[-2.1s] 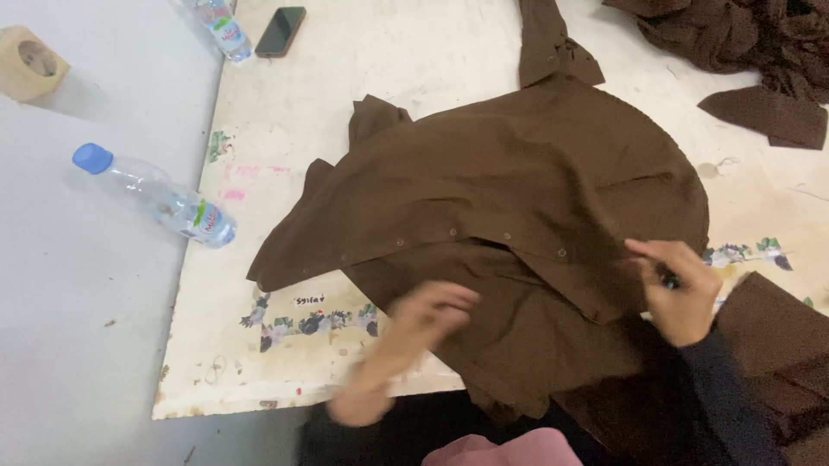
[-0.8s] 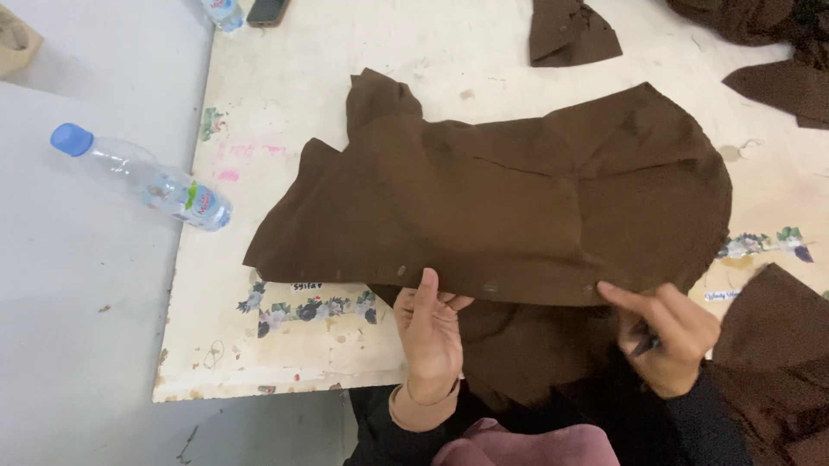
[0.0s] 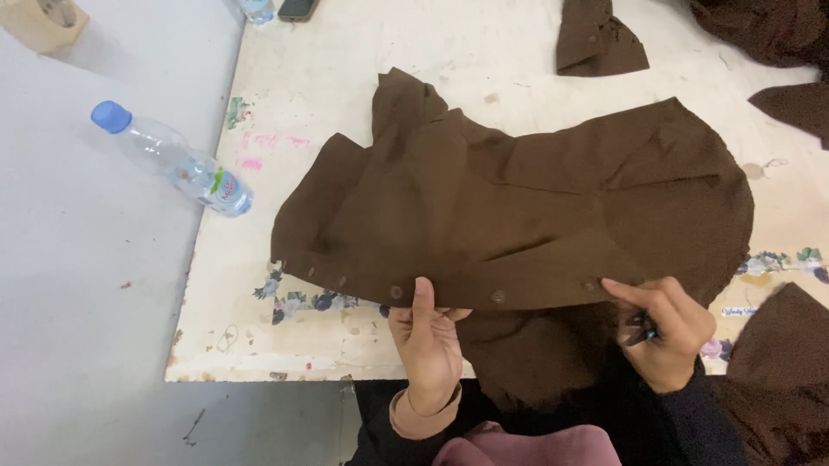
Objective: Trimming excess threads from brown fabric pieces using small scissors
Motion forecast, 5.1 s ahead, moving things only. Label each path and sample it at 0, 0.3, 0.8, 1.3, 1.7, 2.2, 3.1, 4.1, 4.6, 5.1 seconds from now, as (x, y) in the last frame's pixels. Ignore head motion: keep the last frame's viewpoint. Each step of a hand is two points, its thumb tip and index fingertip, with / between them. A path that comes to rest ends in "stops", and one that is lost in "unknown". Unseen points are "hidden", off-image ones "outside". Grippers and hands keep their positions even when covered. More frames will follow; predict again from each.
brown button-up shirt: (518, 220) (513, 220) (515, 221) (515, 223) (514, 226) (513, 228) (514, 235) (514, 234) (518, 238) (522, 239)
small black and teal thread scissors: (640, 331) (672, 332) (591, 318) (576, 315) (563, 318) (589, 288) (542, 337) (522, 353) (556, 312) (528, 330)
left hand: (422, 287)/(432, 286) (430, 291)/(421, 266) (510, 306)/(515, 311) (512, 312)/(509, 307) (514, 311)/(518, 313) (417, 287)/(412, 260) (482, 309)/(459, 287) (540, 340)/(521, 302) (428, 310)/(414, 352) (462, 324)/(434, 371)
right hand: (643, 288)/(609, 283) (663, 283)/(639, 284) (575, 322)/(592, 298) (559, 315)/(559, 308) (550, 316)/(546, 309) (551, 306)/(579, 255) (527, 337)/(527, 333) (481, 376)/(498, 308) (533, 329)/(551, 281) (513, 336)/(514, 325)

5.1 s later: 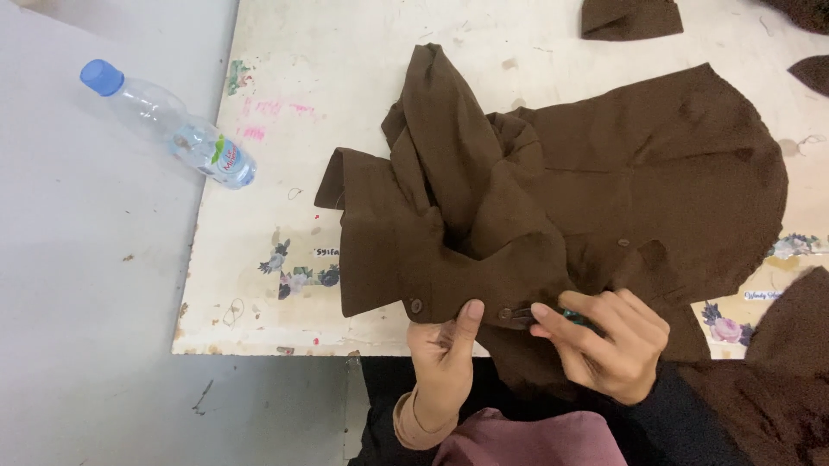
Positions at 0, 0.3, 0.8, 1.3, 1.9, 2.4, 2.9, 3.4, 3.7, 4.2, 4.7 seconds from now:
brown button-up shirt: (547, 217) (547, 219) (538, 223) (515, 228) (518, 237) (526, 217) (510, 254) (507, 249) (518, 235) (542, 239) (548, 233)
small black and teal thread scissors: (551, 315) (542, 321) (575, 358) (602, 293) (615, 269) (611, 264) (658, 221) (643, 169) (648, 133) (663, 134) (645, 155)
left hand: (478, 306)/(447, 354) (481, 309)/(486, 316) (489, 295)/(480, 287) (330, 335)/(302, 309) (405, 151)/(373, 128) (318, 65)/(345, 58) (575, 244)/(572, 115) (531, 168)/(525, 116) (483, 169)/(465, 190) (559, 152)/(539, 184) (557, 144)/(570, 145)
right hand: (533, 320)/(536, 309) (523, 324)/(522, 315) (536, 321)/(539, 322) (565, 274)/(564, 276) (615, 279)/(591, 232) (608, 266)/(598, 243) (615, 197)/(613, 206) (578, 165)/(565, 159) (593, 140)/(579, 125) (583, 141)/(574, 135) (554, 142)/(560, 128)

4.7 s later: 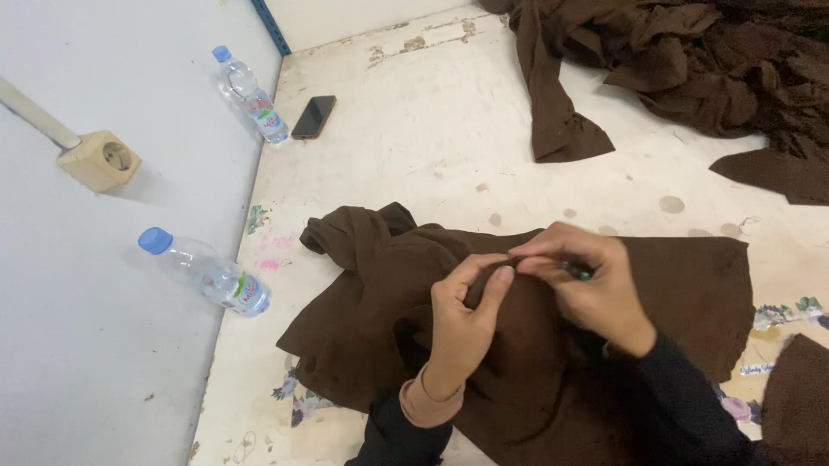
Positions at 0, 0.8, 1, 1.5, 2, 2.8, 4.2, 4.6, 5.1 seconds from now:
brown button-up shirt: (518, 337) (505, 344) (507, 346) (518, 344) (517, 345) (512, 341) (499, 338) (499, 335) (491, 328)
small black and teal thread scissors: (575, 269) (609, 276) (590, 298) (527, 288) (526, 292) (558, 282) (609, 239) (613, 249) (616, 253)
left hand: (510, 267)/(521, 267) (482, 273)/(496, 282) (491, 277)/(501, 291) (502, 297)/(503, 288) (493, 300)/(488, 302) (475, 278)/(470, 282) (430, 254)/(438, 253) (419, 267)/(429, 296) (481, 269)/(459, 264)
right hand: (509, 265)/(510, 255) (550, 262)/(557, 236) (529, 283)/(529, 267) (515, 294)/(524, 270) (514, 297)/(523, 275) (508, 284)/(511, 283) (569, 223)/(560, 221) (566, 247)/(570, 264) (582, 211)/(588, 213)

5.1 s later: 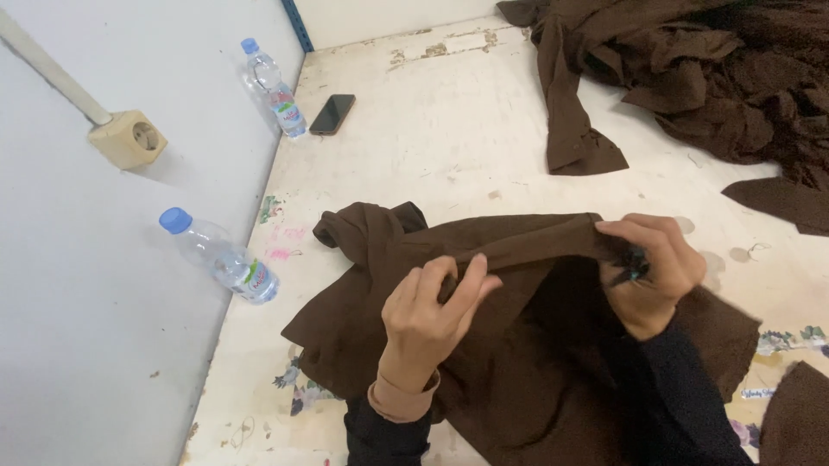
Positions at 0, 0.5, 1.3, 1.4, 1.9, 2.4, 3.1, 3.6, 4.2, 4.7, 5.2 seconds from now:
brown button-up shirt: (505, 330) (506, 336) (499, 336) (499, 334) (506, 338) (502, 339) (499, 337) (513, 344) (501, 341) (469, 349) (449, 356)
small black and teal thread scissors: (633, 265) (652, 265) (668, 242) (693, 234) (698, 235) (594, 269) (605, 247) (652, 262) (629, 259) (564, 297) (577, 298)
left hand: (499, 272)/(480, 265) (423, 259)/(429, 288) (445, 306)/(453, 330) (446, 309)/(449, 325) (398, 247)/(398, 273) (449, 263)/(469, 276) (434, 250)/(438, 277) (519, 280)/(510, 294) (403, 246)/(412, 281) (482, 261)/(491, 291) (361, 250)/(345, 275)
right hand: (602, 222)/(609, 224) (603, 262)/(594, 280) (666, 204)/(653, 191) (685, 203)/(671, 184) (650, 229)/(642, 235) (552, 281)/(546, 274) (565, 254)/(571, 241) (658, 209)/(645, 205) (589, 255)/(578, 265) (520, 312)/(509, 300) (532, 301)/(535, 318)

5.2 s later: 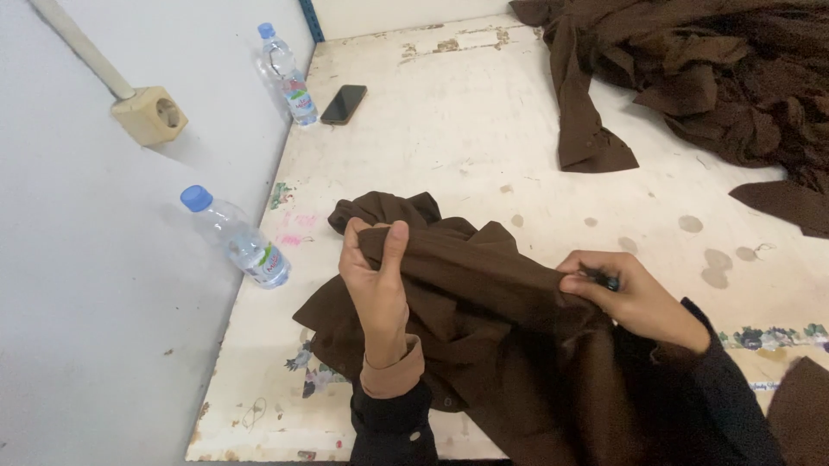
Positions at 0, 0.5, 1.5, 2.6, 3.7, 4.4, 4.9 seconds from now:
brown button-up shirt: (479, 330) (472, 326) (516, 311) (498, 300) (497, 319) (477, 292) (480, 296)
small black and teal thread scissors: (604, 278) (636, 287) (691, 270) (679, 312) (666, 279) (645, 263) (588, 277)
left hand: (398, 223)/(381, 247) (345, 227)/(341, 251) (500, 242)/(464, 273) (502, 286)/(472, 292) (566, 304)/(544, 225) (552, 266)/(561, 267) (560, 272)/(569, 271)
right hand: (558, 281)/(560, 298) (591, 306)/(593, 313) (638, 272)/(630, 283) (646, 252)/(650, 268) (614, 275)/(610, 284) (624, 274)/(629, 237) (580, 282)/(588, 268)

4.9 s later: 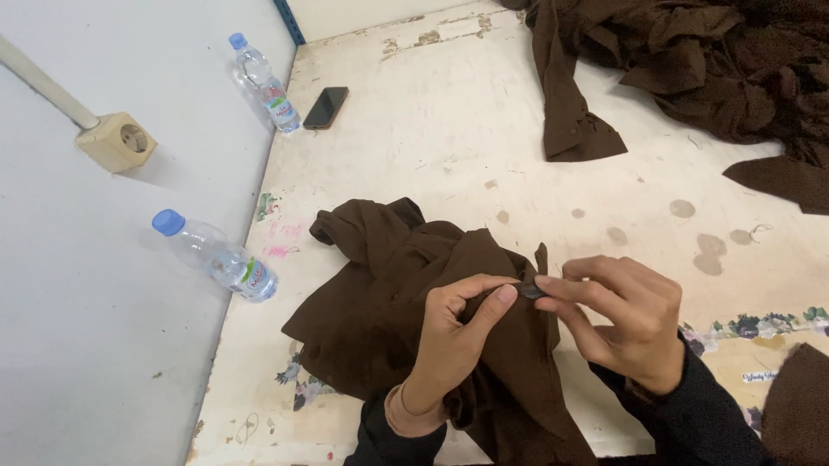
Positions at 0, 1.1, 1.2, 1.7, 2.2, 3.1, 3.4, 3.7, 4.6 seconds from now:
small black and teal thread scissors: (544, 291) (545, 280) (543, 279) (587, 287) (592, 320) (533, 306) (540, 306) (588, 268) (648, 290)
left hand: (513, 289)/(525, 285) (509, 280)/(521, 275) (507, 280)/(521, 272) (535, 304)/(537, 290) (472, 295)/(484, 328) (475, 311)/(484, 343) (487, 312)/(481, 353) (490, 310)/(503, 311) (472, 296)/(491, 325)
right hand: (537, 296)/(543, 282) (538, 283)/(544, 268) (535, 283)/(541, 267) (535, 289)/(532, 277) (550, 303)/(540, 320) (521, 318)/(528, 292) (527, 299)/(526, 303) (542, 277)/(554, 240) (596, 294)/(606, 289)

